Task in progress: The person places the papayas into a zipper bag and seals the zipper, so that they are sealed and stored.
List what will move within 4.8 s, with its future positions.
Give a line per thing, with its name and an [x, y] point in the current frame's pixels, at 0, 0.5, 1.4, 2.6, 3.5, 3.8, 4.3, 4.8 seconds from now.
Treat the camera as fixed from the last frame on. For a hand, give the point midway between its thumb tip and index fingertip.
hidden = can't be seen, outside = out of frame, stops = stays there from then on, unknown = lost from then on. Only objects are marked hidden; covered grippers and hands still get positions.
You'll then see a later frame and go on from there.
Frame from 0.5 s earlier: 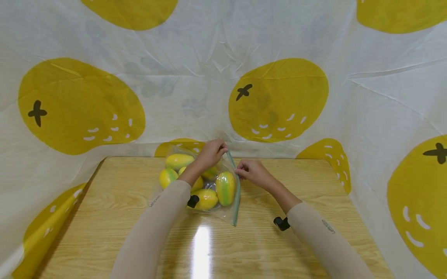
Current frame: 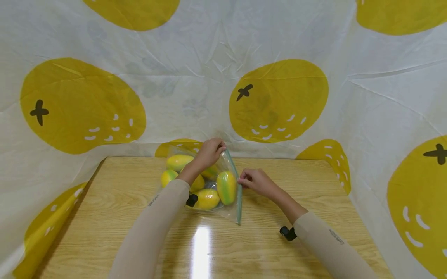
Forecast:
clear zipper bag of papayas: [200, 184] [201, 184] [203, 187] [204, 189] [203, 189] [203, 189] [208, 187] [219, 186]
left hand: [230, 149] [229, 150] [231, 146] [231, 154] [180, 167] [171, 174] [179, 176] [191, 174]
right hand: [244, 183] [246, 192] [254, 216] [250, 180] [240, 178] [240, 179] [245, 178] [255, 179]

